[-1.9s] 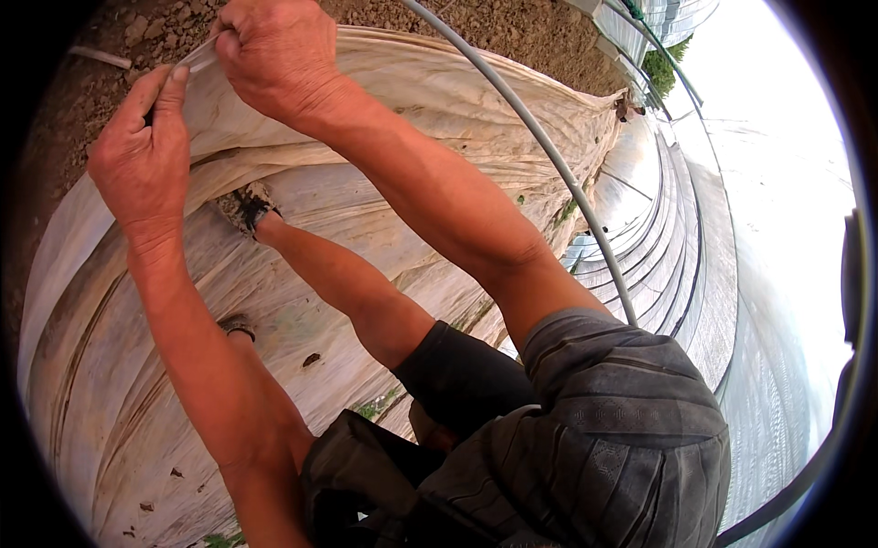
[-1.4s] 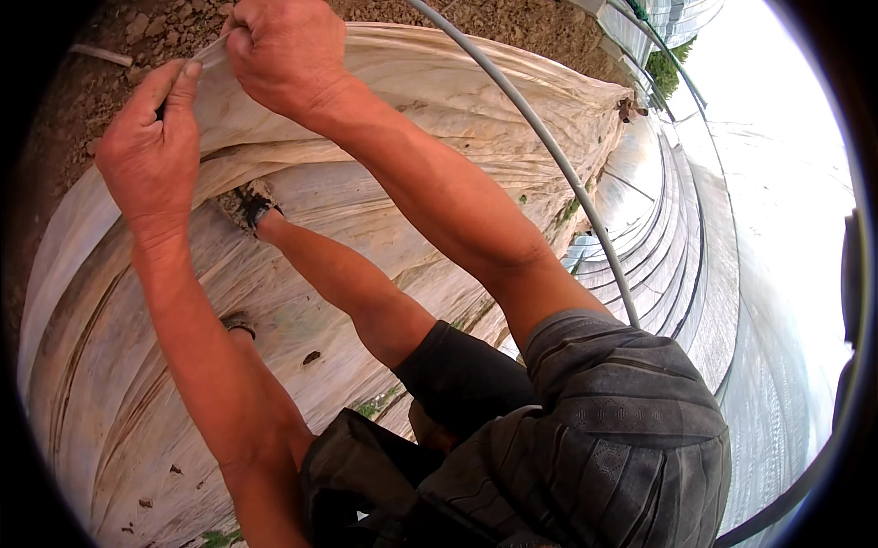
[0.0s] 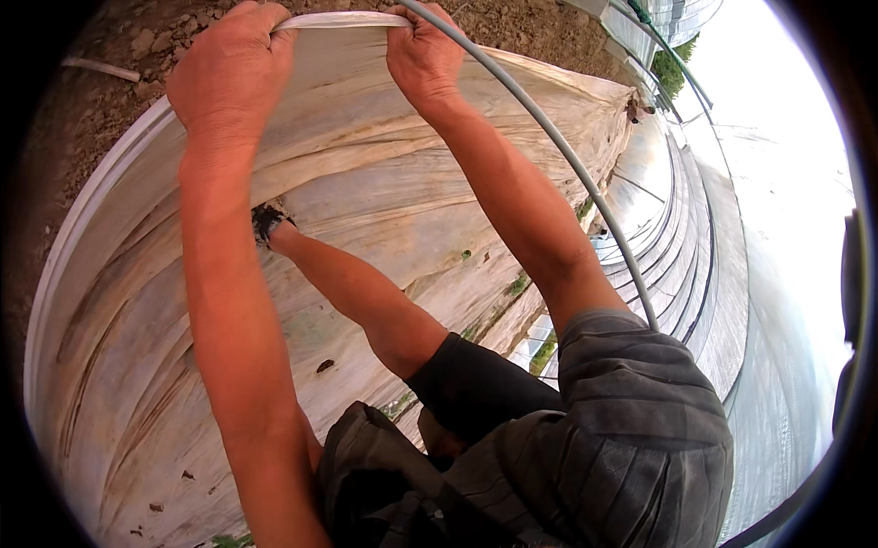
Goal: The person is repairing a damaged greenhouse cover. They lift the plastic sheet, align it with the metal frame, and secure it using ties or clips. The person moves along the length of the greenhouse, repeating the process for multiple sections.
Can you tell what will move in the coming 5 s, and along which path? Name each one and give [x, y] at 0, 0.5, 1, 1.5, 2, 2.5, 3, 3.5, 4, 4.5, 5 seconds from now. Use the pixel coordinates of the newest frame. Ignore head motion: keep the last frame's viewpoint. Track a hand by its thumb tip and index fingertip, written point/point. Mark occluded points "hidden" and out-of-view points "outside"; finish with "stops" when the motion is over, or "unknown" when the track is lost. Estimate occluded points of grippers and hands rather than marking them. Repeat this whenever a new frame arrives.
large dirty white plastic sheet: [391, 226] [353, 224] [357, 210] [382, 211] [380, 211] [365, 218] [341, 219] [333, 222] [331, 225] [332, 224] [269, 293]
left hand: [294, 24]/[284, 16] [309, 17]/[304, 27] outside/[280, 8] [302, 4]/outside [300, 14]/[297, 0] [314, 9]/[301, 7] [313, 23]/[296, 30] [275, 40]/[270, 38] [278, 20]/[262, 23] [258, 4]/[260, 7] [249, 32]/[236, 37]
right hand: [401, 23]/[398, 20] [379, 15]/[376, 7] outside outside [318, 8]/[326, 16] [321, 3]/[331, 5] [341, 12]/[342, 14] [318, 29]/[317, 23] [324, 10]/[336, 6] [326, 2]/[324, 1] [294, 36]/[294, 14]

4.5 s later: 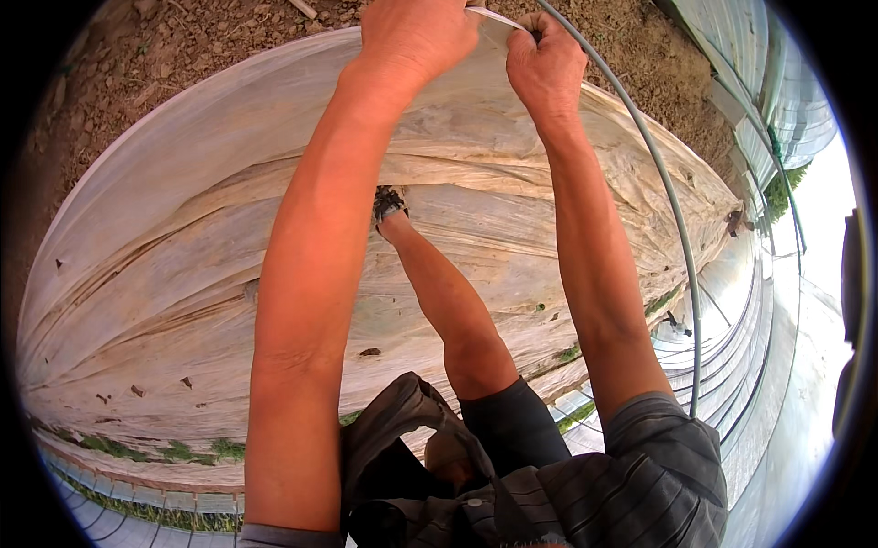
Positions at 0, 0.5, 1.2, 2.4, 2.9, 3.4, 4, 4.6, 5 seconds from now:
large dirty white plastic sheet: [460, 240] [375, 275] [372, 278] [378, 278] [378, 280] [383, 278] [359, 275] [347, 269] [347, 265]
left hand: [467, 8]/[466, 11] [452, 30]/[436, 29] [446, 8]/[434, 8] [470, 61]/[447, 47] [455, 46]/[450, 41] [453, 37]/[445, 40] [417, 84]/[394, 82] [321, 71]/[303, 72] [277, 89]/[261, 91]
right hand: [520, 32]/[517, 30] [483, 52]/[488, 29] [455, 112]/[458, 102] [500, 64]/[506, 58] [477, 52]/[483, 46] [486, 48]/[486, 49] [476, 81]/[471, 70] [551, 68]/[555, 64] [579, 91]/[584, 89]

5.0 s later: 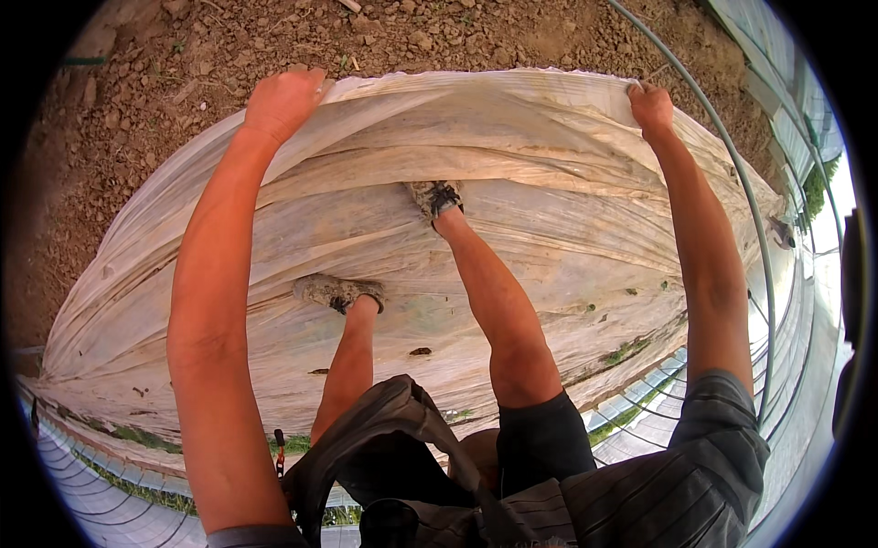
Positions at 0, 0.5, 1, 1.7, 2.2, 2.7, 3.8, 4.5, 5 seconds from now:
large dirty white plastic sheet: [405, 260] [391, 248] [371, 245] [401, 191] [410, 176] [561, 167] [468, 135] [453, 146] [411, 161]
left hand: [328, 82]/[310, 84] [305, 56]/[293, 49] [262, 65]/[250, 64] unknown
right hand: [628, 84]/[632, 82] [644, 84]/[646, 94] [640, 102]/[641, 112] outside outside outside outside outside outside

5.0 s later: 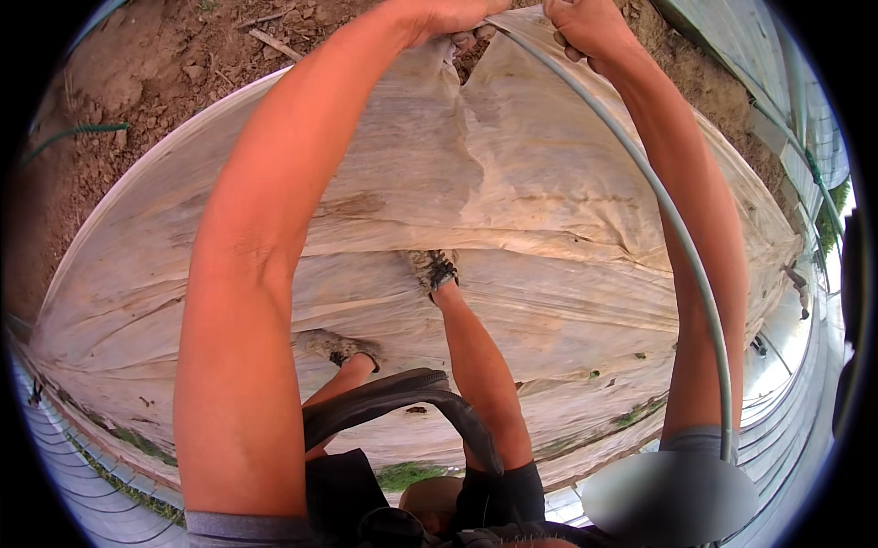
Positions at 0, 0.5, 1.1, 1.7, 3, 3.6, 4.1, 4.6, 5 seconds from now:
left hand: [507, 4]/[479, 25] [482, 6]/[472, 8] [490, 19]/[482, 18] [519, 8]/[501, 15] [504, 30]/[505, 26] [509, 19]/[501, 21] [503, 14]/[502, 14] [499, 16]/[497, 14] [504, 24]/[499, 18]
right hand: [553, 12]/[569, 39] [536, 1]/outside [528, 10]/[527, 13] [521, 21]/[530, 27] [509, 12]/[508, 12] [516, 8]/outside [511, 7]/[511, 18] [510, 19]/[513, 18] [503, 11]/[516, 4]

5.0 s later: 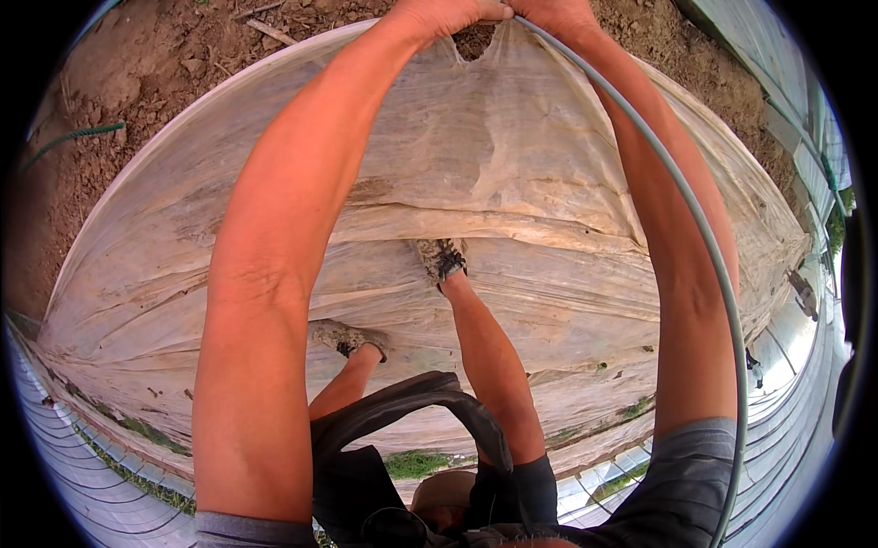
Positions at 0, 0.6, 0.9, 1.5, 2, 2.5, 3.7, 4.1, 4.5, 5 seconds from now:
large dirty white plastic sheet: [401, 240] [403, 239] [398, 241] [403, 241] [406, 237] [399, 240] [515, 257] [358, 310] stops
left hand: [499, 8]/[493, 1] outside [491, 1]/outside [501, 1]/outside outside outside [452, 41]/[455, 11] [310, 312]/[298, 289] [329, 388]/[315, 373] [358, 437]/[348, 436]
right hand: outside outside outside [499, 4]/outside outside outside [487, 39]/[495, 8] [393, 149]/[356, 127] [365, 125]/[325, 101] [420, 263]/[409, 235]

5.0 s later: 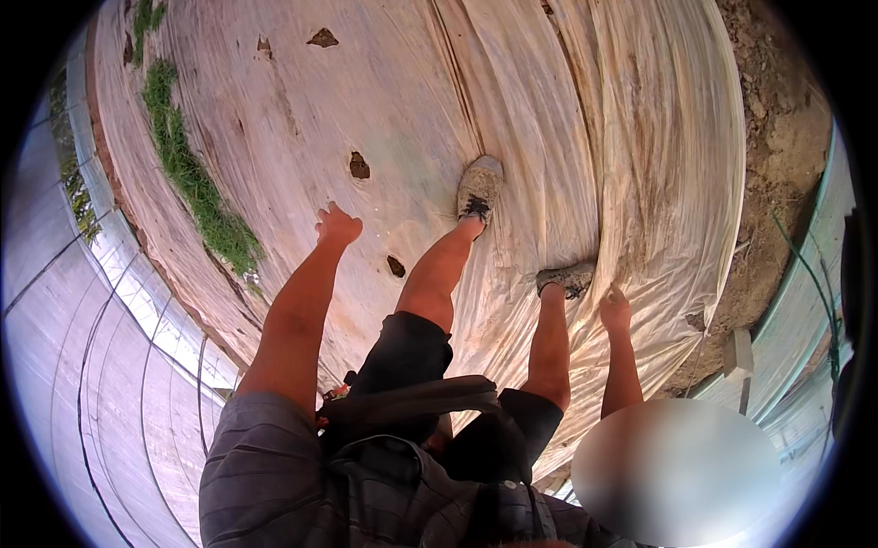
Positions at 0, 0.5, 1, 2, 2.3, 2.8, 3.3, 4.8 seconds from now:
left hand: [348, 231]/[328, 212] [369, 279]/[366, 268] [290, 162]/[290, 155] outside outside unknown
right hand: [596, 295]/[603, 278] [621, 338]/[613, 328] [637, 274]/[629, 277] unknown

